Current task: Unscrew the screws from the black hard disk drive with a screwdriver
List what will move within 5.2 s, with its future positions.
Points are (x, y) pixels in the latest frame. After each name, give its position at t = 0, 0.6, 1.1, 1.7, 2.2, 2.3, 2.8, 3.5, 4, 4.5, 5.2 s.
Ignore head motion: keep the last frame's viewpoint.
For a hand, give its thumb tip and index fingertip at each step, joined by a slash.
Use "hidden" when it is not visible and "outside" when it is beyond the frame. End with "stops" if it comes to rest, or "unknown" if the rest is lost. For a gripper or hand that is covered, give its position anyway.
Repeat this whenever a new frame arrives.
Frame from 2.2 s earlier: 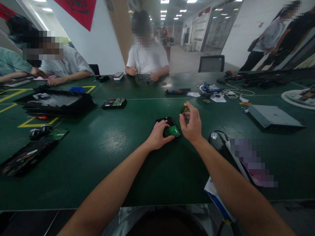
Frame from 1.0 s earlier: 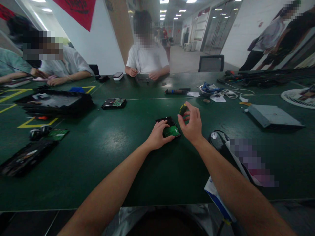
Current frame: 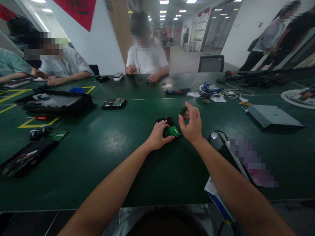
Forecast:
yellow and black screwdriver: (183, 111) (183, 111) (183, 111) (183, 112) (183, 111) (183, 112) (184, 112) (184, 112) (187, 111) (193, 115) hidden
right hand: (182, 117)/(186, 102) (182, 117)/(187, 102) (182, 117)/(186, 102) (181, 117)/(186, 103) (182, 117)/(186, 102) (182, 117)/(187, 102) (182, 117)/(187, 102) (181, 117)/(187, 102) (183, 116)/(192, 101) (190, 113)/(190, 107) (181, 121)/(181, 114)

